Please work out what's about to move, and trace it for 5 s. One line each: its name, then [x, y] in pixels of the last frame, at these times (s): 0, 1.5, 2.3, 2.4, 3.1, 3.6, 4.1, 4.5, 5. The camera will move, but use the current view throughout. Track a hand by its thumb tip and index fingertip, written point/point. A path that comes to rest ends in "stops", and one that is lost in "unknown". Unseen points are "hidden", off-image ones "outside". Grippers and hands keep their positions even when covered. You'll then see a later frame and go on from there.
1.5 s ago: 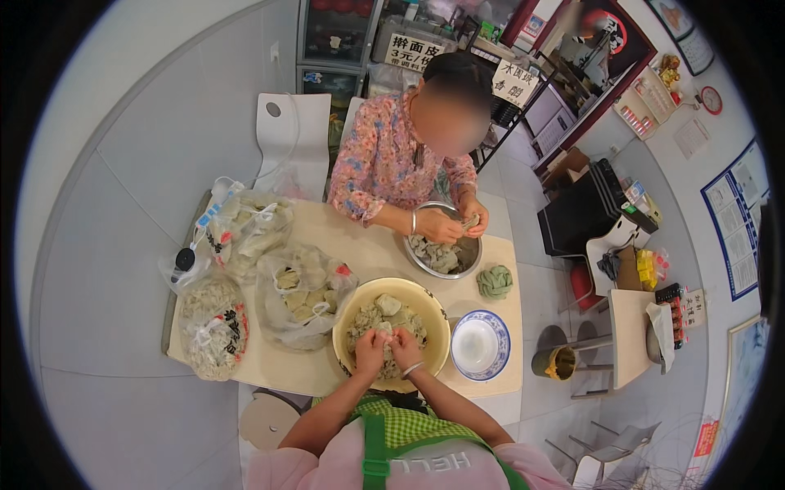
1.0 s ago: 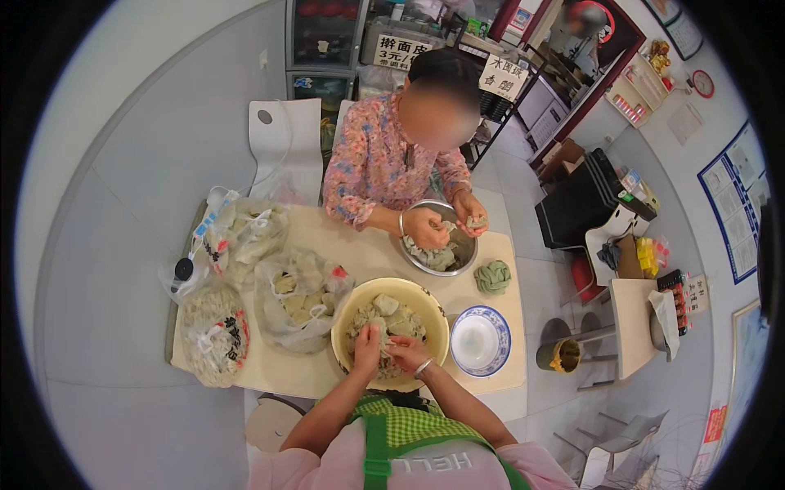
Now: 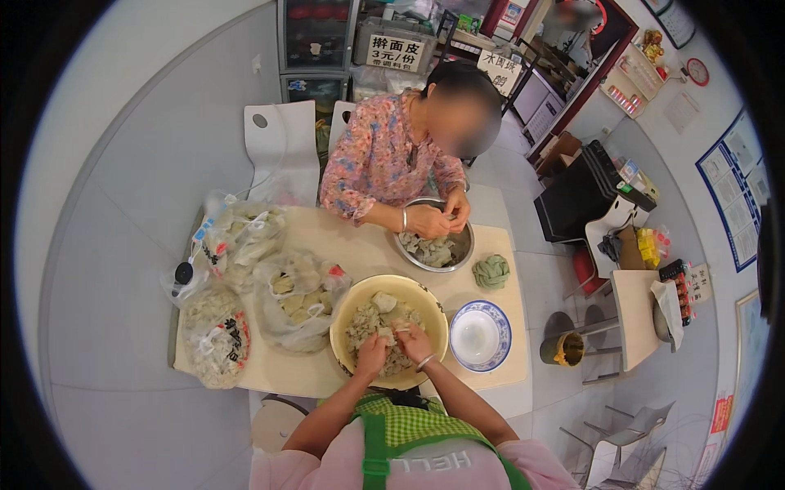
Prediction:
right hand: [400, 331]/[394, 328] [390, 341]/[390, 333] [382, 345]/[390, 330] [385, 342]/[386, 335] [390, 341]/[391, 342] [405, 330]/[399, 330] [398, 341]/[397, 334] [398, 338]/[398, 333] [392, 347]/[395, 336]

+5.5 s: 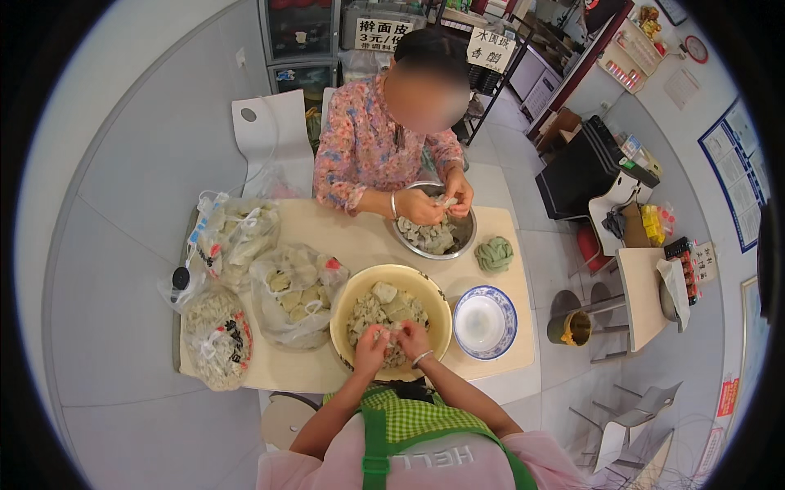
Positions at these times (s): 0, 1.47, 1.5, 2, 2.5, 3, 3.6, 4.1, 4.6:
left hand: [389, 333]/[387, 333] [378, 329]/[379, 333] [378, 329]/[380, 333] [389, 331]/[383, 331] [405, 340]/[399, 344] [393, 335]/[386, 339] [365, 334]/[361, 329] [382, 335]/[377, 342] [388, 339]/[382, 335]
right hand: [394, 329]/[399, 327] [392, 338]/[390, 330] [391, 339]/[389, 331] [393, 338]/[394, 336] [406, 326]/[405, 321] [395, 339]/[396, 332] [395, 340]/[389, 328] [389, 338]/[388, 333] [392, 340]/[394, 344]

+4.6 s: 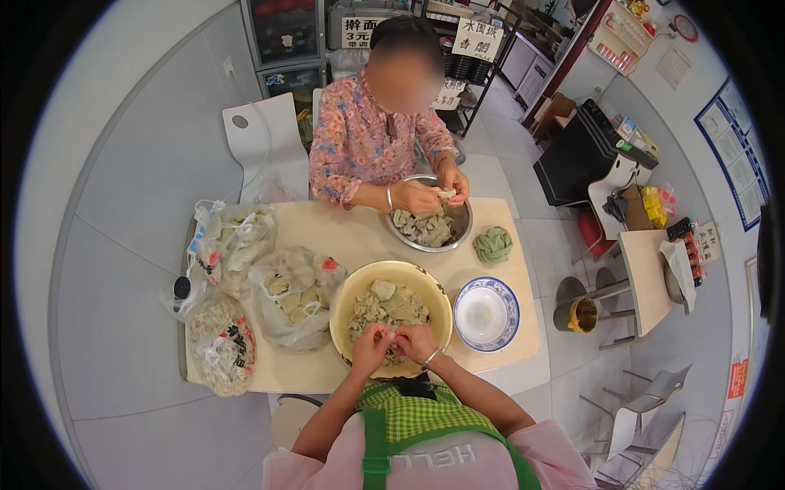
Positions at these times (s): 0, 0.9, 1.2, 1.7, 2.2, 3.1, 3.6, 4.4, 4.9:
pale rounded chunk of wheat gluten: [383, 289] [383, 289] [388, 285] [384, 309] [386, 326] [376, 325] [387, 325] stops
left hand: [391, 336]/[385, 332] [378, 316]/[378, 301] [386, 300]/[392, 288] [388, 310]/[382, 300] [381, 319]/[380, 328] [373, 317]/[369, 326] [380, 316]/[383, 334] [386, 324]/[391, 335] [388, 327]/[386, 323]
right hand: [395, 337]/[397, 341] [394, 313]/[403, 289] [406, 310]/[400, 287] [391, 316]/[390, 298] [391, 327]/[387, 319] [384, 319]/[376, 311] [393, 318]/[394, 314] [396, 317]/[399, 309] [394, 324]/[390, 318]

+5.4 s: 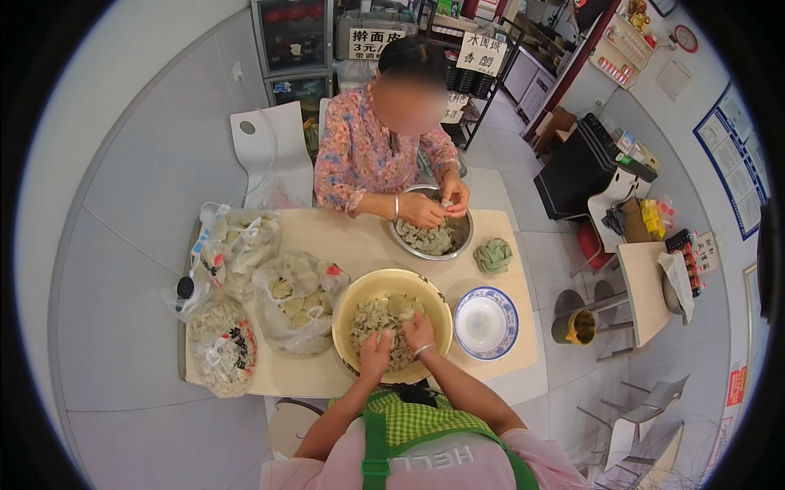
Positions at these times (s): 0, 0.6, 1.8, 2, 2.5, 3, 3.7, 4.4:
pale rounded chunk of wheat gluten: [395, 331] [383, 334] [400, 328] [401, 326] [379, 332] [384, 329] [380, 337] [373, 328]
left hand: [386, 330]/[386, 334] [371, 323]/[378, 337] [381, 336]/[387, 333] [378, 337]/[385, 335] [363, 326]/[374, 319] [379, 335]/[380, 335] [379, 335]/[378, 337] [364, 323]/[365, 318]
right hand: [403, 318]/[402, 313] [386, 342]/[389, 332] [419, 316]/[420, 313] [423, 308]/[421, 309] [377, 340]/[383, 323] [384, 339]/[384, 328] [379, 345]/[381, 319] [370, 346]/[379, 329]

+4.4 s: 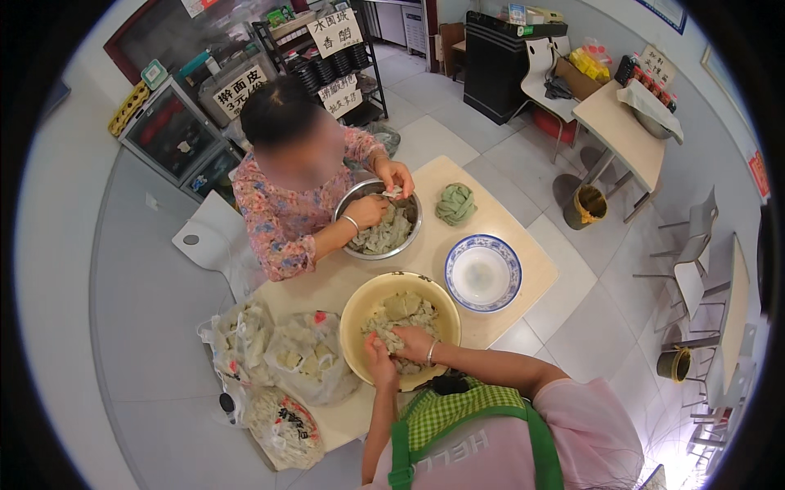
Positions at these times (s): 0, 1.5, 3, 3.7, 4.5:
left hand: [377, 340]/[377, 333] [377, 336]/[392, 346] [391, 345]/[389, 348] [388, 342]/[386, 340] [389, 347]/[391, 342]
right hand: [393, 355]/[393, 336] [388, 344]/[387, 337] [404, 325]/[401, 323] [392, 345]/[394, 339] [395, 343]/[388, 335]

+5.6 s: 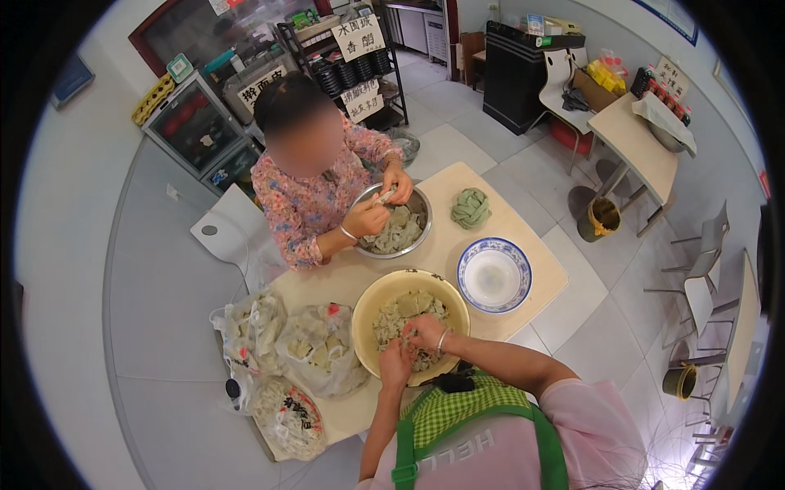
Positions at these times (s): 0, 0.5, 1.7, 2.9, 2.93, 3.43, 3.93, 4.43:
flat beige piece of wheat gluten: [407, 304] [407, 304] [407, 304] [407, 304] [407, 304] [408, 300] [411, 317] [398, 343]
left hand: [408, 346]/[406, 345] [404, 340]/[403, 338] [414, 344]/[405, 333] [401, 337]/[414, 349] [403, 339]/[414, 349] [414, 319]/[411, 300] [416, 322]/[408, 309] [402, 335]/[397, 334]
right hand: [412, 338]/[407, 333] [411, 342]/[413, 338] [419, 333]/[411, 328] [409, 341]/[409, 338] [410, 340]/[410, 337] [434, 329]/[432, 320] [416, 308]/[417, 302] [413, 294]/[418, 299]

